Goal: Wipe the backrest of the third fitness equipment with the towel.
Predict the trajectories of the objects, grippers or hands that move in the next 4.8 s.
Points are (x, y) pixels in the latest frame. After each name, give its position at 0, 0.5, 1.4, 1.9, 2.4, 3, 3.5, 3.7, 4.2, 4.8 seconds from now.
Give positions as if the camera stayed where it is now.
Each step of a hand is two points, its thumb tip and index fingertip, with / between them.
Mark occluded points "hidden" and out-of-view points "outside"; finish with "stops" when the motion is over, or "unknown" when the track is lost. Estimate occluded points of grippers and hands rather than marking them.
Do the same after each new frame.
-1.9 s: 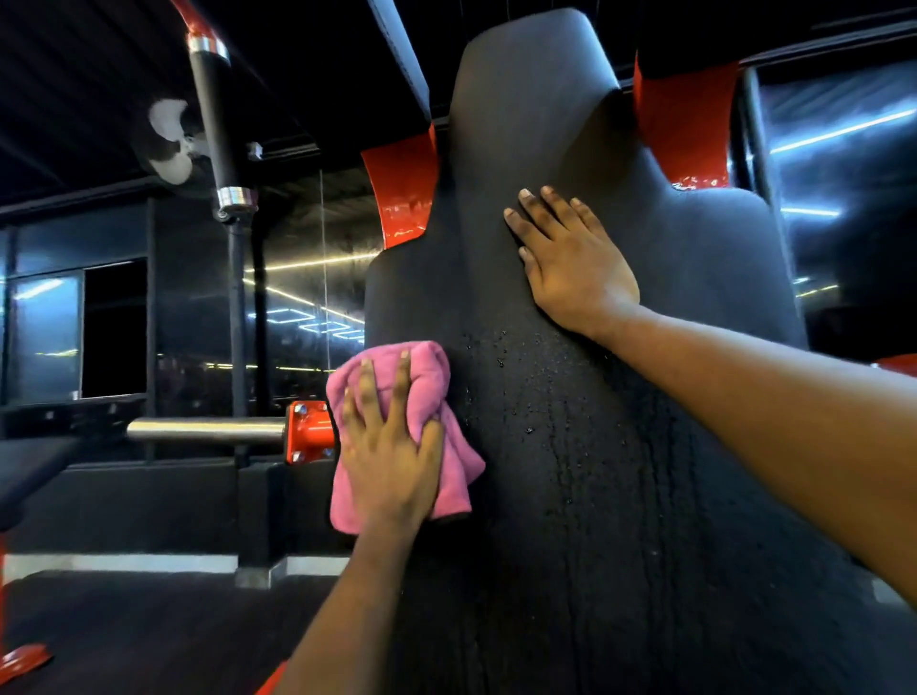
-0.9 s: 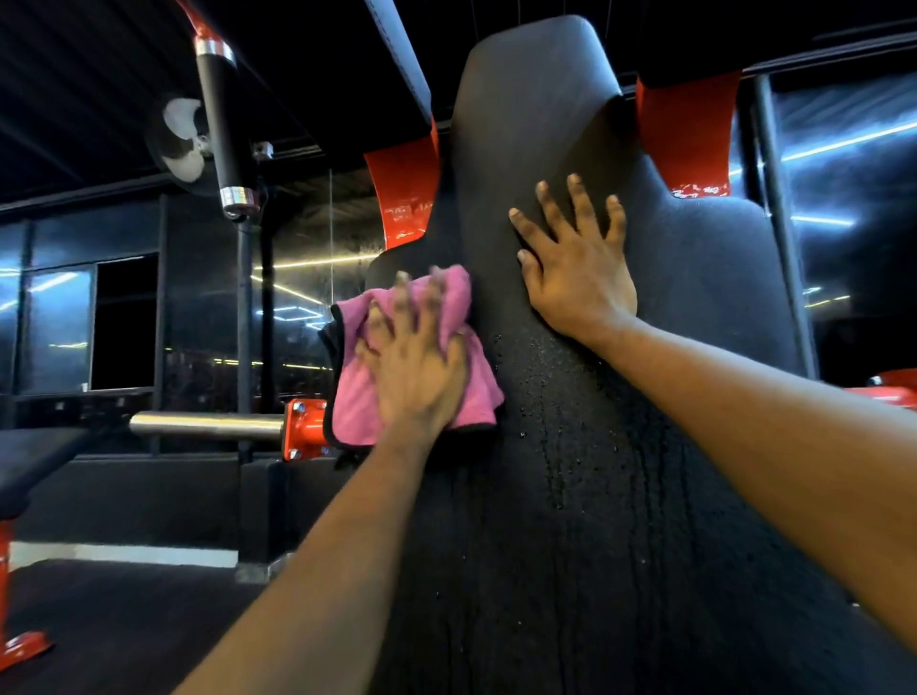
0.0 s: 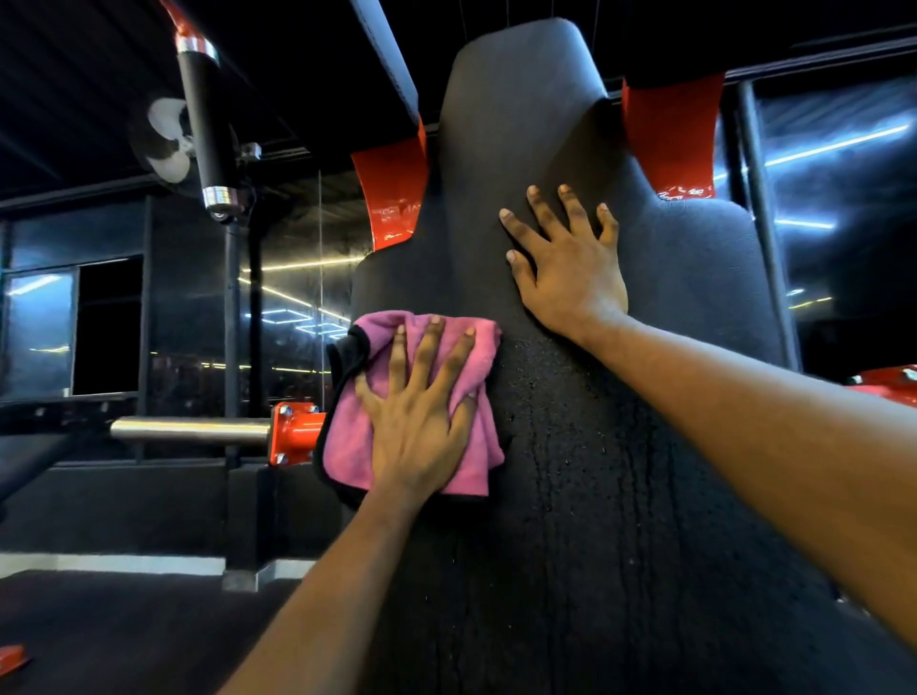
pink towel with black trim: (411, 407) (382, 304) (440, 428) (447, 330) (453, 375) (512, 296) (667, 223) (738, 265) (532, 313) (555, 348)
left hand: (464, 378)/(455, 321) (398, 279)/(352, 263) (492, 405)/(486, 357) (487, 291)/(478, 260) (434, 324)/(388, 313) (388, 314)/(400, 292) (386, 340)/(389, 296) (390, 344)/(390, 296) (376, 347)/(387, 299) (384, 370)/(385, 320)
right hand: (519, 249)/(516, 208) (519, 248)/(517, 208) (528, 249)/(513, 211) (564, 237)/(537, 201) (484, 305)/(494, 263) (432, 356)/(478, 266) (608, 261)/(622, 200) (681, 299)/(707, 235) (494, 366)/(488, 299) (516, 400)/(513, 334)

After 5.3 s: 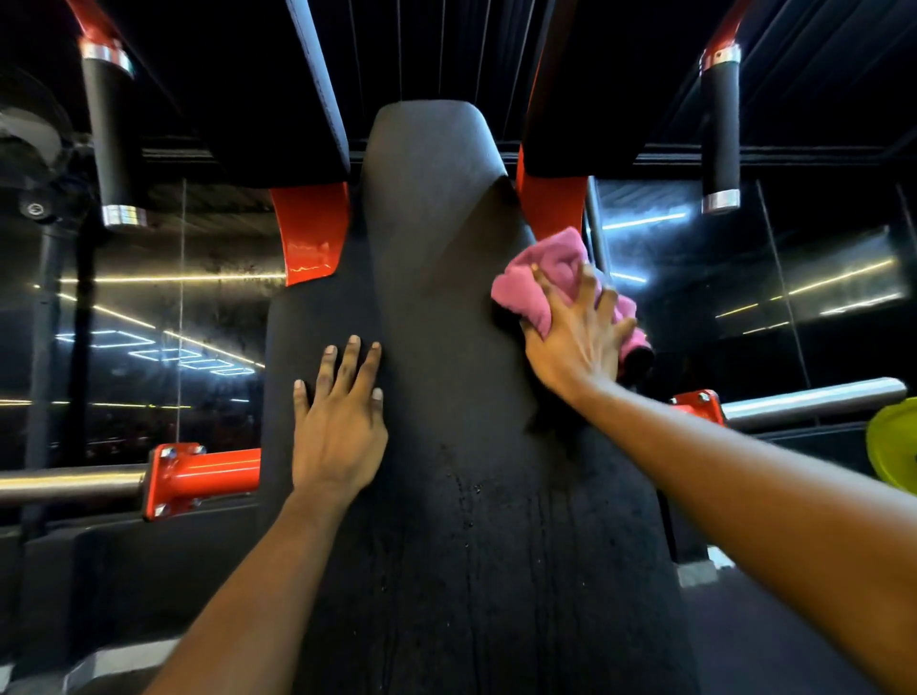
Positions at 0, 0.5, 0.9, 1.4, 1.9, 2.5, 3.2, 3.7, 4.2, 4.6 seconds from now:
pink towel with black trim: (566, 298) (598, 345) (591, 362) (573, 393) (437, 336) (556, 371) (524, 414) (595, 311) (622, 491) (594, 380)
left hand: (369, 394)/(369, 344) (369, 400)/(367, 349) (365, 405)/(366, 352) (360, 407)/(365, 354) (280, 449)/(280, 397) (340, 454)/(348, 399) (361, 454)/(373, 401) (415, 429)/(414, 378) (422, 463)/(417, 408) (418, 464)/(416, 411)
right hand: (530, 325)/(541, 270) (566, 376)/(579, 325) (549, 378)/(563, 327) (556, 436)/(535, 375) (404, 390)/(400, 327) (541, 413)/(530, 358) (514, 466)/(490, 405) (561, 338)/(571, 288) (596, 523)/(600, 453) (561, 403)/(573, 351)

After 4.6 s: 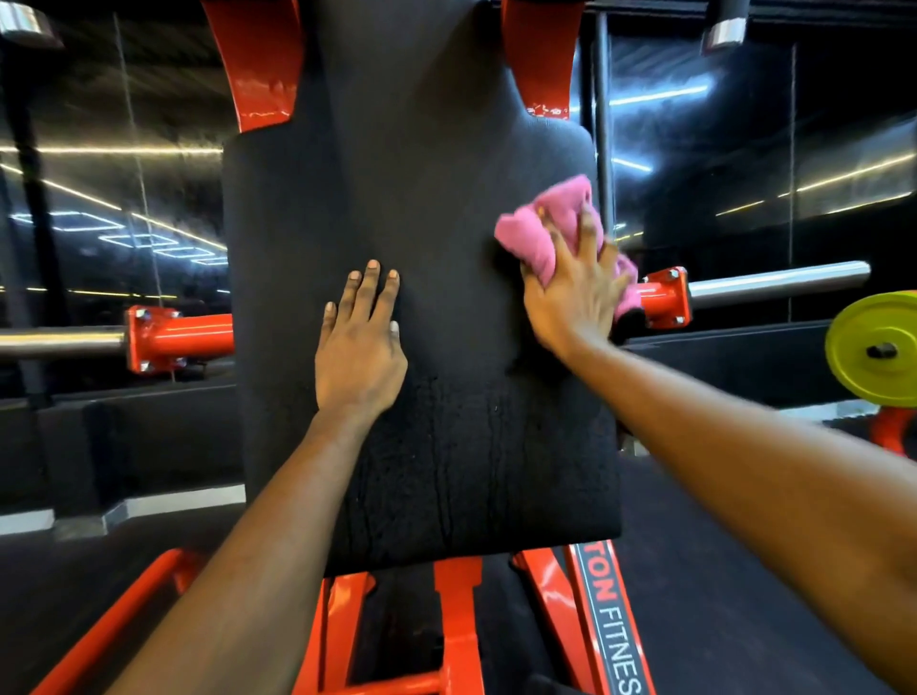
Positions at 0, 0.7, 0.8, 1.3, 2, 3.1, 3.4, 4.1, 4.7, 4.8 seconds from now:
pink towel with black trim: (563, 246) (528, 290) (522, 279) (487, 329) (391, 323) (584, 350) (579, 345) (586, 353) (569, 417) (495, 452)
left hand: (386, 324)/(384, 273) (318, 356)/(316, 300) (314, 360)/(315, 302) (288, 357)/(289, 303) (239, 401)/(241, 349) (397, 419)/(404, 365) (402, 422)/(402, 366) (403, 420)/(402, 367) (389, 425)/(399, 370) (386, 425)/(399, 370)
right hand: (528, 270)/(545, 216) (487, 319)/(494, 259) (473, 301)/(485, 246) (452, 353)/(447, 293) (372, 370)/(338, 311) (553, 362)/(565, 305) (547, 371)/(561, 316) (545, 385)/(569, 334) (498, 427)/(539, 378) (446, 473)/(476, 415)

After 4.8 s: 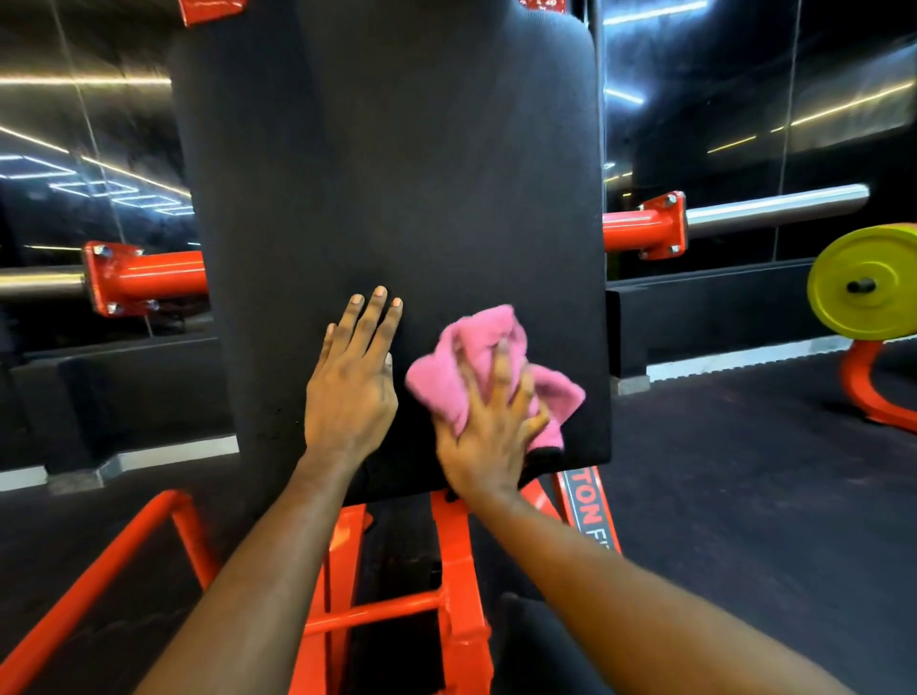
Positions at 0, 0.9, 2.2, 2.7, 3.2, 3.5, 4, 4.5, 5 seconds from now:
pink towel with black trim: (490, 384) (473, 432) (527, 429) (586, 276) (563, 442) (457, 416) (347, 473) (317, 542) (209, 657)
left hand: (377, 359)/(388, 302) (344, 379)/(360, 322) (364, 374)/(360, 320) (365, 372)/(365, 322) (362, 362)/(371, 321) (366, 392)/(374, 313) (333, 409)/(309, 388) (259, 446)/(256, 463) (222, 444)/(215, 474)
right hand: (440, 406)/(470, 347) (429, 442)/(464, 392) (486, 441)/(523, 392) (536, 273)/(586, 236) (536, 434)/(565, 419) (450, 385)/(445, 373) (420, 416)/(405, 408) (362, 455)/(375, 430) (169, 600)/(192, 542)

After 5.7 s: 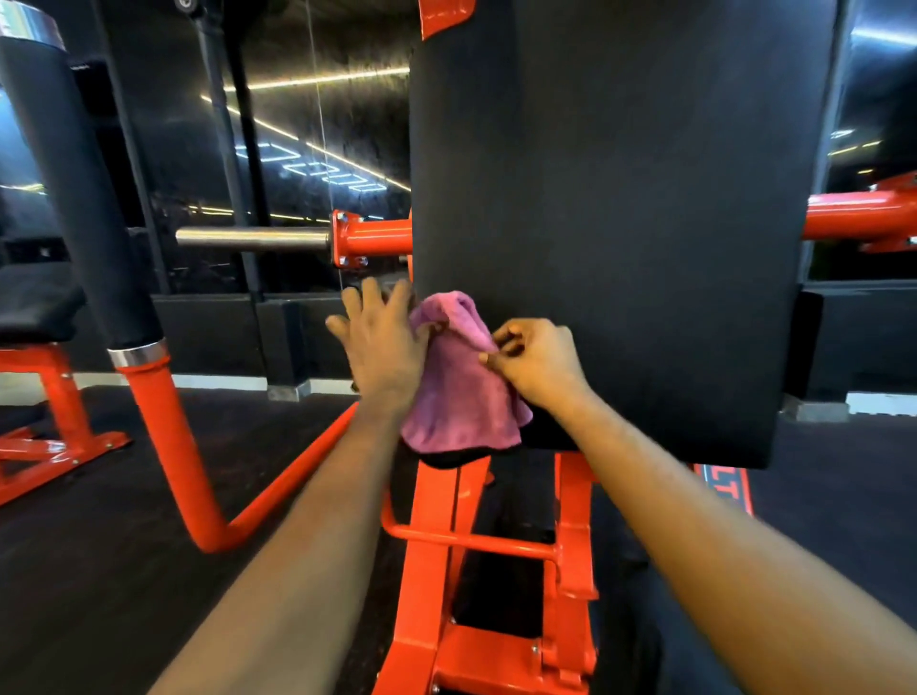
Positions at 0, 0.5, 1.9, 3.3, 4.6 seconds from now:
pink towel with black trim: (458, 380) (454, 373) (472, 446) (603, 382) (457, 418)
left hand: (432, 335)/(406, 311) (487, 329)/(425, 306) (498, 431)/(478, 382) (660, 368)/(640, 312) (456, 379)/(427, 352)
right hand: (487, 353)/(495, 346) (594, 318)/(589, 270) (595, 317)/(593, 268) (712, 290)/(705, 245) (585, 243)/(585, 197)

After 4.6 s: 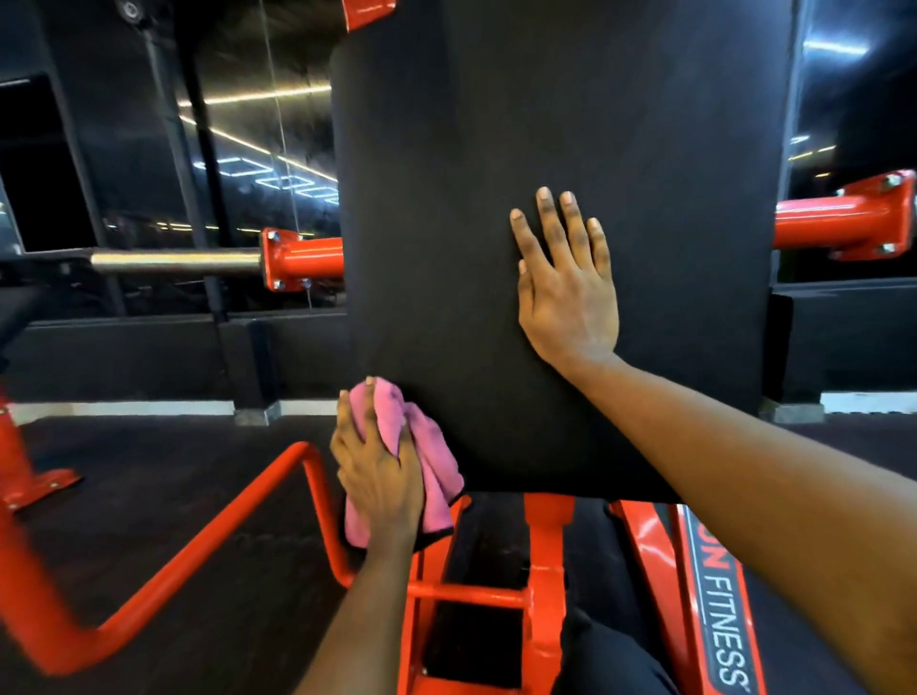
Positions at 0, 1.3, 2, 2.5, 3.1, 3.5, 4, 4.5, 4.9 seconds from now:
pink towel with black trim: (401, 461) (413, 355) (406, 303) (427, 149) (411, 400) (495, 369) (474, 473) (482, 457) (495, 451)
left hand: (399, 417)/(366, 386) (455, 324)/(431, 263) (457, 285)/(438, 217) (491, 94)/(466, 25) (439, 376)/(426, 310) (551, 358)/(545, 290) (505, 428)/(490, 380) (441, 415)/(438, 397) (400, 394)/(415, 369)
right hand: (534, 261)/(531, 209) (551, 262)/(549, 207) (548, 259)/(546, 207) (581, 197)/(582, 145) (584, 205)/(578, 146) (657, 284)/(649, 224) (559, 453)/(549, 440) (531, 464)/(537, 445) (431, 447)/(478, 399)

